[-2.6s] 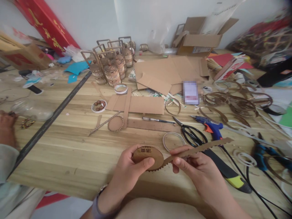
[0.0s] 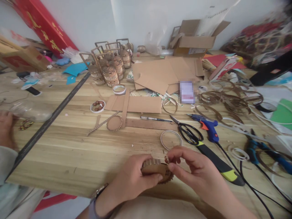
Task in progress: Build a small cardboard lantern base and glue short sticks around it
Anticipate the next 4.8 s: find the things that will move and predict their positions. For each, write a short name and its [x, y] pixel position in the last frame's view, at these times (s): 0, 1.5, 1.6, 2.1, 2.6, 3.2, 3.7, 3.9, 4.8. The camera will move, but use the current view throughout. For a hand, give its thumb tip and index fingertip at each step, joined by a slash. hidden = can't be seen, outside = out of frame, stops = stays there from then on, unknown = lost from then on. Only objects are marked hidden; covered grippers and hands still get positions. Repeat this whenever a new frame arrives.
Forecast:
round cardboard disc with printed characters: [157, 171] [154, 173] [156, 172] [153, 167] [152, 167] [151, 167] [153, 170] [152, 168] [154, 172]
corrugated cardboard edging strip: [170, 173] [154, 167] [156, 161] [157, 160] [160, 166] [159, 165] [162, 168] [160, 167] [162, 172]
left hand: [159, 174]/[154, 175] [158, 180]/[153, 178] [163, 180]/[156, 169] [161, 166]/[166, 148] [164, 181]/[162, 154] [163, 177]/[160, 152] [163, 184]/[164, 155] [164, 181]/[163, 155] [160, 184]/[161, 153]
right hand: [169, 161]/[168, 164] [163, 168]/[161, 172] [164, 162]/[163, 164] [162, 157]/[158, 155] [165, 157]/[164, 162] [167, 160]/[163, 161] [168, 158]/[166, 166] [170, 165]/[163, 167] [165, 162]/[166, 172]

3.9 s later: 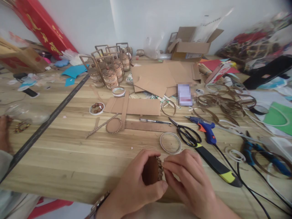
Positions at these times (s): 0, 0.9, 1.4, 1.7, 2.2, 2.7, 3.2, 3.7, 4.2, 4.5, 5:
round cardboard disc with printed characters: [152, 171] [154, 174] [154, 178] [152, 177] [150, 158] [150, 154] [153, 157] [156, 166] [157, 166] [158, 169] [161, 160]
corrugated cardboard edging strip: [160, 169] [162, 175] [162, 178] [159, 178] [161, 166] [161, 160] [154, 145] [157, 155] [158, 155] [159, 158] [164, 147]
left hand: [165, 183]/[162, 157] [160, 187]/[161, 156] [156, 187]/[160, 158] [150, 182]/[156, 153] [158, 179]/[146, 139] [155, 171]/[146, 133] [150, 149]/[153, 145] [153, 157]/[156, 163] [154, 154]/[155, 161] [154, 158]/[155, 164] [157, 153]/[156, 153]
right hand: [170, 167]/[163, 170] [165, 164]/[166, 174] [164, 169]/[166, 179] [161, 170]/[161, 178] [158, 152]/[156, 147] [160, 149]/[153, 144] [159, 151]/[156, 144] [158, 155]/[154, 158] [159, 154]/[158, 160] [161, 157]/[159, 161] [166, 148]/[162, 147]

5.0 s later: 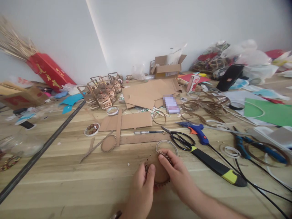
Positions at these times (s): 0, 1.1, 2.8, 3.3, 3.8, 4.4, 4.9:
round cardboard disc with printed characters: [158, 170] [143, 164] [114, 141] [144, 163] [125, 154] [119, 158] [117, 158]
corrugated cardboard edging strip: [157, 155] [152, 166] [121, 141] [152, 164] [132, 154] [127, 157] [127, 158]
thin white tape ring: [167, 150] [166, 151] [213, 127] [202, 116] stops
rectangular cardboard sheet: [127, 122] [127, 122] [127, 122] [127, 122] [127, 122] [127, 119] [151, 95]
left hand: [153, 163]/[154, 165] [132, 152]/[124, 143] [117, 146]/[113, 139] [143, 174]/[145, 163] [125, 162]/[125, 154] [121, 167]/[121, 156] [121, 151]/[119, 150]
right hand: [158, 154]/[156, 156] [168, 142]/[163, 143] [190, 134]/[190, 137] [203, 120]/[202, 122] [175, 140]/[175, 143] [143, 115]/[144, 116] [168, 79]/[167, 80]

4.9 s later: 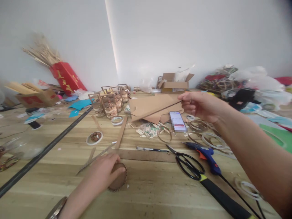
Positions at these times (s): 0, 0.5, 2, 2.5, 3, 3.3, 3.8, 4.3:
round cardboard disc with printed characters: [117, 177] [117, 179] [109, 186] stops
corrugated cardboard edging strip: [126, 178] hidden hidden [117, 186] stops
long flat cardboard strip: [143, 156] [143, 156] [149, 159] [139, 152] [102, 153] [92, 160] stops
black and clear pen: [153, 150] [153, 150] [153, 150] [152, 150] [151, 150] [153, 163] stops
bunch of short wooden sticks: [147, 130] [147, 130] [147, 130] [147, 130] [147, 130] [147, 130] [148, 130] [153, 133]
left hand: [121, 168]/[119, 166] [124, 173]/[121, 173] [129, 162]/[132, 156] [126, 144]/[125, 148] [95, 146]/[95, 145] [123, 140]/[126, 139] [143, 134]/[139, 127] [155, 140]/[152, 139]
right hand: [178, 98]/[177, 99] [218, 165]/[211, 167] [204, 168]/[204, 162] [191, 160]/[185, 153] [159, 153]/[156, 152] [154, 151]/[156, 149] [162, 139]/[162, 135] [161, 134]/[161, 130]

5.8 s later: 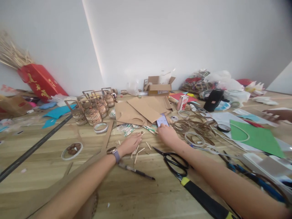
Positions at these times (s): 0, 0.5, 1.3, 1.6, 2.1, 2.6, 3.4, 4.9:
long flat cardboard strip: [68, 179] [68, 179] [68, 179] [68, 179] [68, 179] [68, 179] [68, 179] [82, 165]
black and clear pen: [137, 172] [137, 172] [137, 172] [137, 172] [141, 173] [135, 178] [145, 150] hidden
bunch of short wooden sticks: [138, 149] [137, 153] [140, 155] [139, 156] [140, 161] [137, 163] [150, 184] [141, 190]
left hand: [142, 139]/[145, 136] [135, 145]/[134, 138] [139, 161]/[142, 150] [137, 157]/[136, 146] [137, 165]/[137, 153] [143, 152]/[147, 147] [152, 211]/[157, 187] [97, 154]/[100, 156]
right hand: [155, 136]/[156, 132] [146, 144]/[145, 140] [149, 158]/[151, 156] [153, 155]/[157, 154] [148, 175]/[149, 172] [155, 179]/[151, 180] [157, 156]/[156, 157] [114, 148]/[114, 142]

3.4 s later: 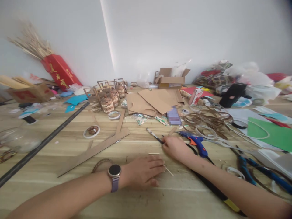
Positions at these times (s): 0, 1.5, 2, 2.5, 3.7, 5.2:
long flat cardboard strip: [96, 150] [100, 143] [93, 149] stops
bunch of short wooden sticks: [160, 164] [151, 168] [151, 168] [151, 168] [164, 173] [157, 165]
black and yellow utility knife: [219, 195] hidden hidden hidden hidden [207, 179]
left hand: [161, 184]/[166, 168] [112, 137]/[114, 139] [130, 174]/[129, 175] [125, 174]/[132, 174] [171, 170]/[170, 171] [161, 178]/[154, 152]
right hand: [166, 144]/[165, 145] [126, 134]/[126, 129] [133, 137]/[133, 131] [126, 129]/[127, 124] [168, 169]/[162, 168] [208, 196]/[205, 192]

